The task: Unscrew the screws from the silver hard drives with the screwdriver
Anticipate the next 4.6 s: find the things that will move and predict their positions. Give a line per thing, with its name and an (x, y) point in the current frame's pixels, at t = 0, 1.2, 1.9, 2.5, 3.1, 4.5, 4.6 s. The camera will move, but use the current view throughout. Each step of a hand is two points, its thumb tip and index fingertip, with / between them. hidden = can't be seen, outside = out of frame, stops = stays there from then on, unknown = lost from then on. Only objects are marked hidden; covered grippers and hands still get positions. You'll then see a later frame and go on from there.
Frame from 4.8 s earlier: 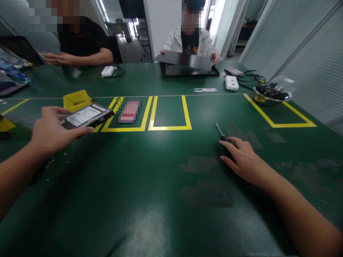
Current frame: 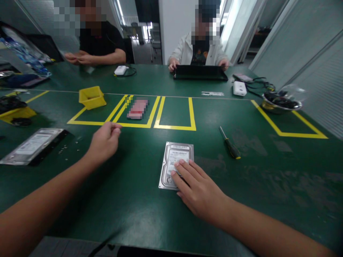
silver hard drive: (177, 166) (181, 173) stops
green and yellow screwdriver: (229, 145) (229, 145) (229, 145) (229, 145) (227, 141) (226, 96) (218, 95)
right hand: (179, 191)/(172, 174) (184, 199)/(175, 183) (184, 201)/(174, 184) (183, 200)/(174, 184) (223, 154)/(227, 151) (240, 78)/(223, 78) (223, 77)/(209, 75)

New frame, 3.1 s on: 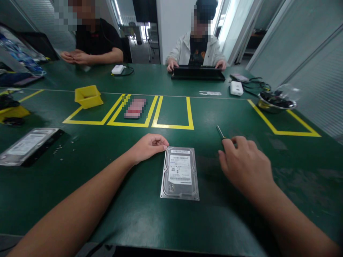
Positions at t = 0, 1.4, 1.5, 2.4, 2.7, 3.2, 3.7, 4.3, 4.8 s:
green and yellow screwdriver: (224, 139) (222, 92) (214, 91) (173, 124) (173, 124) (172, 125) (167, 127) (163, 130) (164, 133)
right hand: (220, 152)/(224, 149) (234, 73)/(219, 73) (218, 71)/(204, 70) (171, 122)/(171, 115) (172, 122)/(171, 115) (171, 125)/(168, 115) (169, 128)/(164, 119) (166, 127)/(159, 124) (160, 128)/(156, 125)

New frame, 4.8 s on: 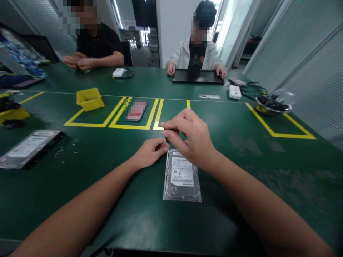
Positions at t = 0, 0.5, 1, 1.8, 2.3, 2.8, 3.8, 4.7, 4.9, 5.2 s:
right hand: (165, 132)/(162, 128) (169, 128)/(161, 126) (169, 128)/(161, 126) (168, 130)/(165, 129) (169, 126)/(164, 123) (170, 126)/(161, 125) (169, 131)/(166, 131) (170, 132)/(169, 135) stops

